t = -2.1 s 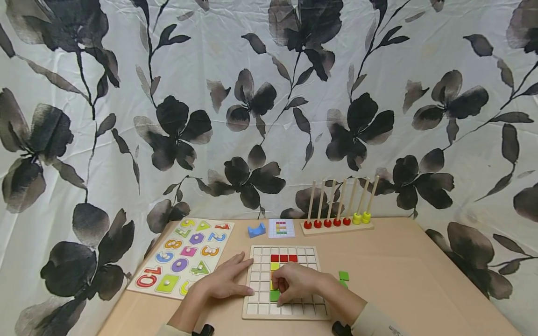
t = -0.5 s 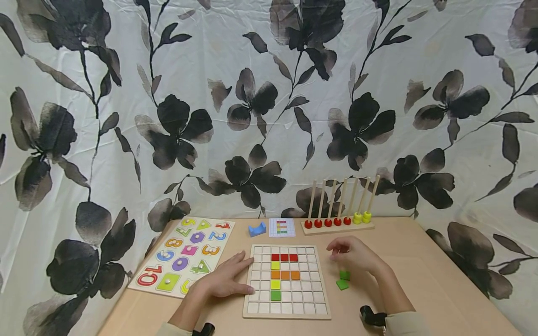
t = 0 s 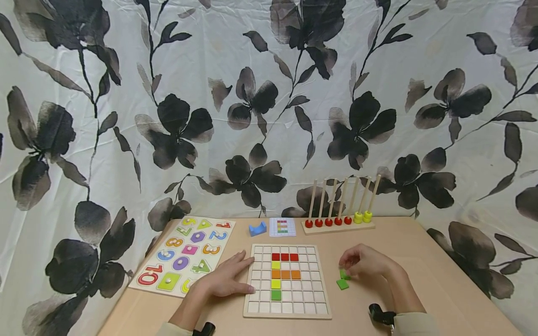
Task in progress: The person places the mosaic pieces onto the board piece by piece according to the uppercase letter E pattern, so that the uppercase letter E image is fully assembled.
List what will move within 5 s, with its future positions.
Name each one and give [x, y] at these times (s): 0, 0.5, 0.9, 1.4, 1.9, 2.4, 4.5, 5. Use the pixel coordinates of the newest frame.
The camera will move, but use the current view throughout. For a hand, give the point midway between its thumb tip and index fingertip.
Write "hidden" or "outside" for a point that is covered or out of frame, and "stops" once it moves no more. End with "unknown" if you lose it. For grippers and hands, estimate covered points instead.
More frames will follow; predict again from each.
green square mosaic tile: [345, 274] [344, 275] [344, 273] [343, 270] [336, 258] [321, 253] [286, 295] [287, 295]
right hand: [343, 272] [342, 276] [340, 276] [340, 271] [335, 259] [321, 256] [286, 300] [287, 290]

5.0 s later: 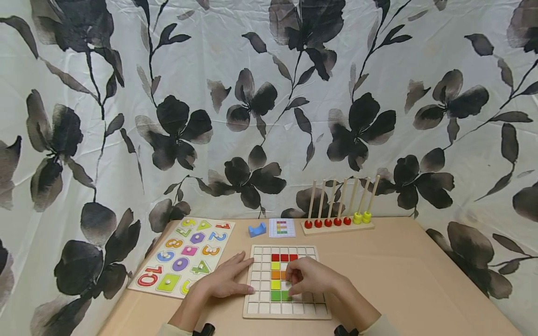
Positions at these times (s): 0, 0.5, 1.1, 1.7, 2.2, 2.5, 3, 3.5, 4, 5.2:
green square mosaic tile: [342, 284] [342, 284] [342, 284] [342, 284] [341, 283] [337, 279] [334, 276] [325, 267] [316, 262] [297, 292]
right hand: [287, 291] [303, 268] [324, 264] [336, 274] [340, 286] [337, 282] [333, 279] [326, 267] [315, 260] [293, 291]

